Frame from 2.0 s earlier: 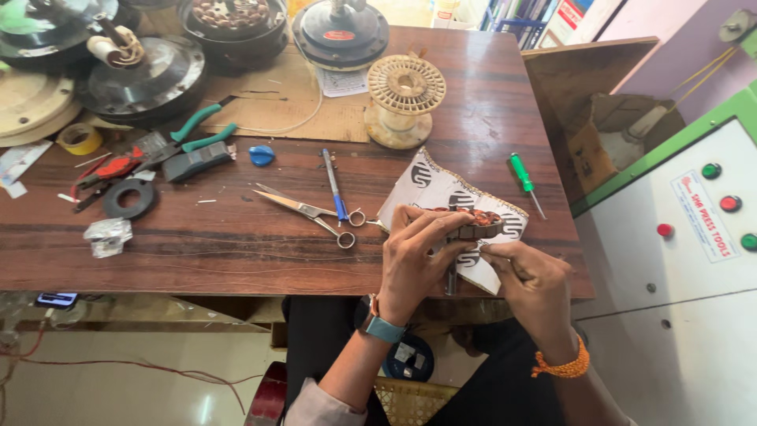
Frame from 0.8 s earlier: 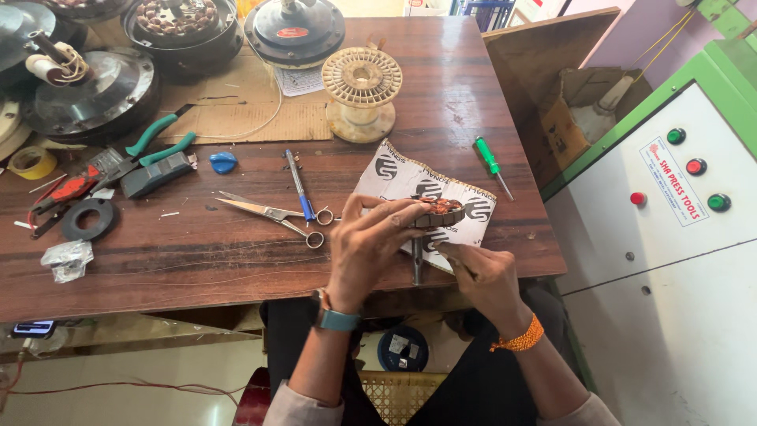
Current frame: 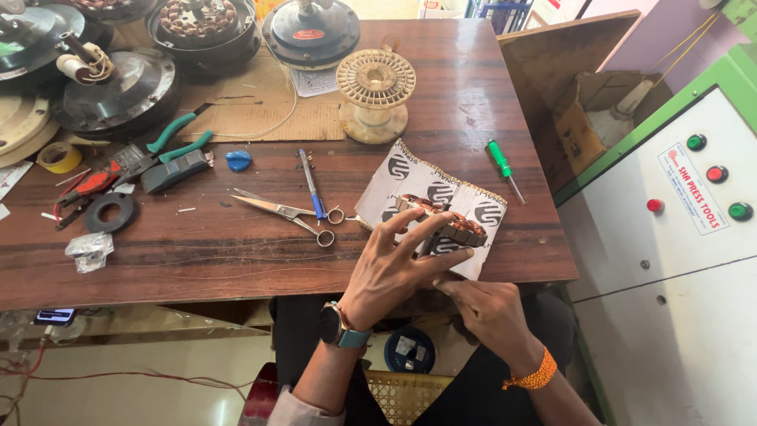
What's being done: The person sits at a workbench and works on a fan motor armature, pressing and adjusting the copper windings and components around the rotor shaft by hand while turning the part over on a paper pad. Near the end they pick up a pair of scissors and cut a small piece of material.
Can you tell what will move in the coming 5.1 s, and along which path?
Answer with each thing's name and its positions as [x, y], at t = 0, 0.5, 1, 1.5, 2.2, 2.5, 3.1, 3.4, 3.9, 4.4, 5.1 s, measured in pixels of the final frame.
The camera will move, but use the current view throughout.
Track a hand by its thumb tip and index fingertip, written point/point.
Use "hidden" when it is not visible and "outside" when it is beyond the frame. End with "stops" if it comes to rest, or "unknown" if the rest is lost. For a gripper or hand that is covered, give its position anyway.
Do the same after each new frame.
copper-wound fan motor armature: [442, 222] [428, 214] [403, 213] [416, 215] [426, 214] [423, 213] [422, 211] [434, 216] [442, 216] [426, 214] [437, 211]
left hand: [441, 274]/[466, 254] [429, 237]/[419, 235] [406, 226]/[394, 228] [437, 238]/[424, 198] [435, 229]/[424, 196] [431, 229]/[419, 195] [423, 231]/[404, 203] [415, 254]/[440, 238] [450, 254]/[436, 244] [431, 227]/[418, 229] [452, 234]/[434, 199]
right hand: [451, 291]/[443, 284] [452, 254]/[449, 242] [419, 192]/[421, 184] [465, 185]/[468, 181] [443, 237]/[440, 227] [438, 239]/[434, 231] [428, 272]/[423, 265] [432, 289]/[428, 281] [446, 280]/[443, 274] [448, 182]/[450, 176] [451, 159]/[455, 155]

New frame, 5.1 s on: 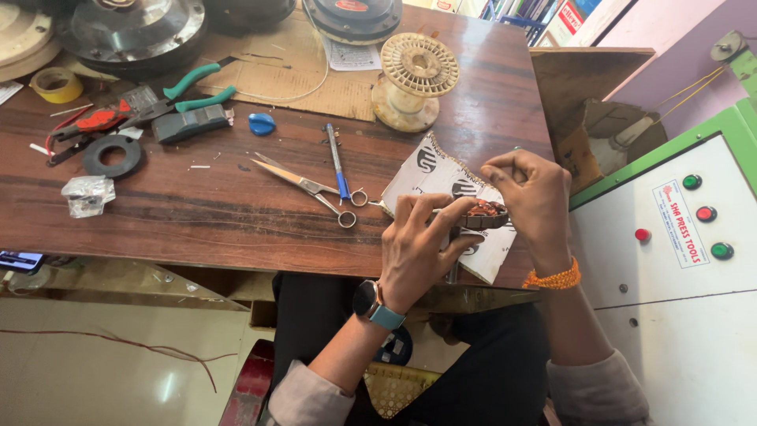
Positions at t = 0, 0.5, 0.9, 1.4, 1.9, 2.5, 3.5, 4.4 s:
copper-wound fan motor armature: [468, 215] [466, 214] [481, 218] [478, 217] [473, 218] [477, 217] [481, 224] [482, 223]
left hand: [477, 240]/[469, 203] [471, 236]/[473, 202] [460, 256]/[501, 242] [475, 234]/[466, 232] [468, 231]/[458, 234] [489, 240]/[493, 204] [460, 249]/[500, 247] [479, 237]/[469, 233]
right hand: [487, 168]/[490, 164] [504, 252]/[504, 244] [469, 267]/[467, 258] [512, 239]/[515, 231] [488, 189]/[491, 183] [526, 228]/[529, 224] [473, 266]/[469, 261] [503, 206]/[507, 201]

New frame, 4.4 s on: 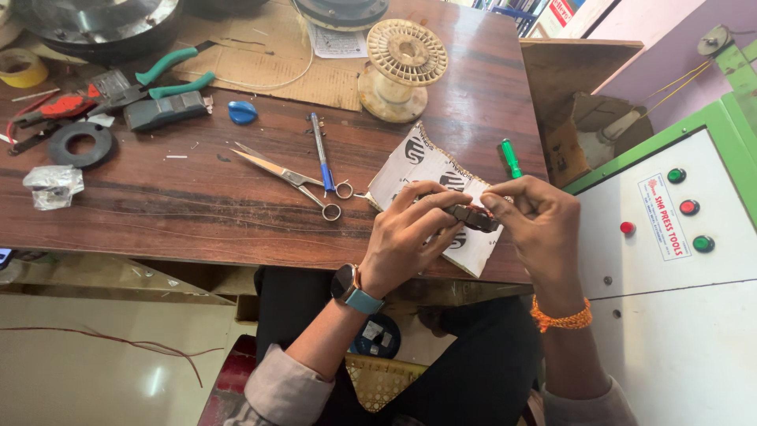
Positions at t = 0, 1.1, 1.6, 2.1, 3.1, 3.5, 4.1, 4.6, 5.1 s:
left hand: [460, 229]/[450, 224] [469, 232]/[465, 199] [451, 233]/[468, 209] [472, 245]/[462, 234] [477, 233]/[470, 200] [469, 230]/[462, 198] [465, 261]/[473, 246] [472, 253]/[478, 238] [465, 237]/[465, 227]
right hand: [485, 196]/[489, 192] [507, 225]/[510, 222] [457, 256]/[456, 252] [487, 253]/[488, 248] [508, 200]/[510, 195] [481, 238]/[486, 232] [468, 269]/[469, 262] [479, 248]/[483, 242] [494, 240]/[495, 238]

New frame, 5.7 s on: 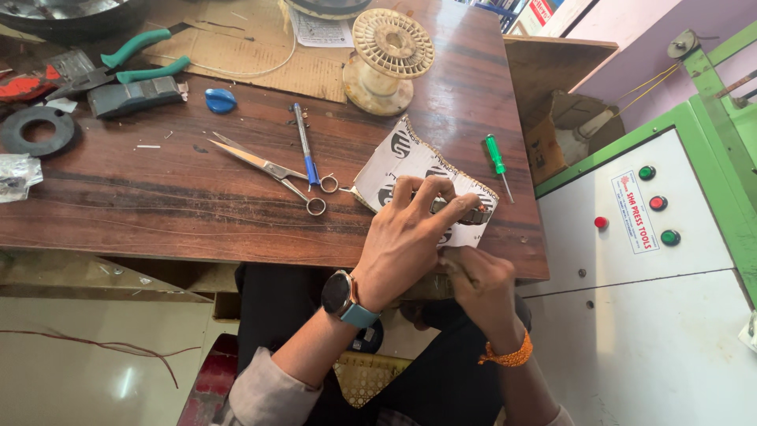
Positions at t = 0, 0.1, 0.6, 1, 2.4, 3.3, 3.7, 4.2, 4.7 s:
left hand: [428, 226]/[475, 197] [428, 225]/[476, 199] [428, 226]/[471, 188] [425, 226]/[468, 198] [459, 243]/[448, 235] [467, 235]/[467, 193] [460, 229]/[461, 194] [443, 248]/[477, 245] [455, 256]/[462, 250]
right hand: [448, 257]/[448, 253] [461, 247]/[461, 240] [491, 234]/[487, 234] [485, 239]/[481, 239] [493, 262]/[494, 256] [478, 171]/[480, 166] [492, 239]/[494, 235] [447, 261]/[449, 258] [456, 268]/[457, 261]

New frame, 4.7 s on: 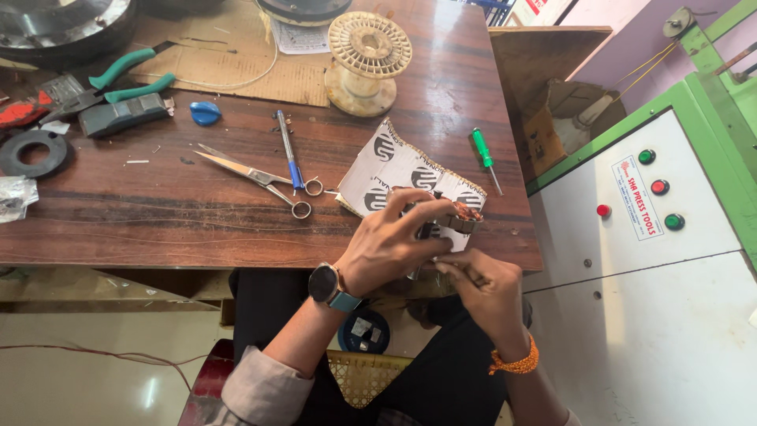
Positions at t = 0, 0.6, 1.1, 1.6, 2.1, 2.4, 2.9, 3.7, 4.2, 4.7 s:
copper-wound fan motor armature: [447, 213] [435, 218] [438, 215] [445, 217] [413, 175] [407, 174] stops
white printed cardboard pad: [408, 183] [408, 183] [408, 183] [408, 183] [402, 165] [396, 164] stops
left hand: [441, 252]/[446, 245] [441, 245]/[436, 235] [446, 250]/[443, 239] [450, 238]/[445, 208] [411, 186]/[423, 158] [406, 188]/[412, 158] [398, 186]/[409, 155] stops
right hand: [444, 263]/[444, 256] [460, 203]/[464, 199] [454, 188]/[457, 186] [445, 172]/[451, 171] [477, 149]/[480, 147] [477, 204]/[477, 205] [414, 218]/[415, 216] [408, 234]/[409, 238] [465, 204]/[442, 201] [412, 192]/[430, 188]

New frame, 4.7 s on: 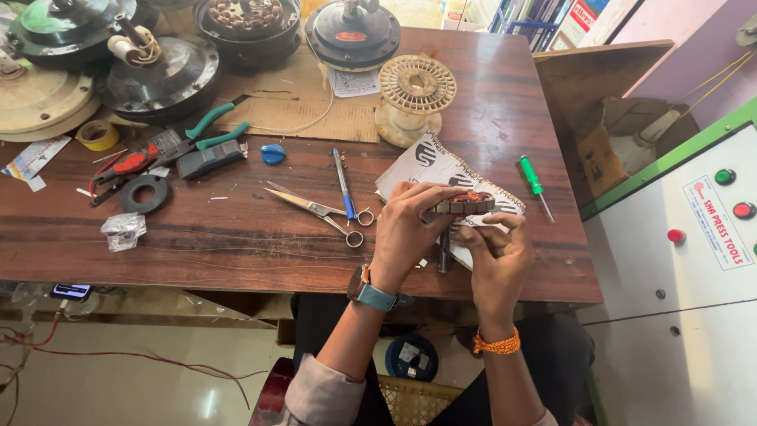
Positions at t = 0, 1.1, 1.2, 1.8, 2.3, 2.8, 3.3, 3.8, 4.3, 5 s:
copper-wound fan motor armature: [457, 205] [468, 208] [469, 207] [462, 206] [467, 205] [472, 205] [477, 207] [471, 207] stops
left hand: [457, 215]/[464, 187] [462, 252]/[494, 233] [463, 244]/[486, 234] [464, 225]/[452, 229] [469, 222]/[469, 208] [485, 219]/[487, 199] [458, 249]/[504, 231] [470, 229]/[467, 223] [466, 221]/[454, 220] [476, 222]/[479, 193]
right hand: [466, 225]/[484, 220] [492, 270]/[479, 248] [490, 274]/[482, 250] [501, 207]/[497, 209] [481, 178]/[487, 176] [506, 218]/[509, 214] [481, 246]/[484, 241] [503, 232]/[505, 226] [480, 187]/[482, 179] [515, 209]/[517, 203]

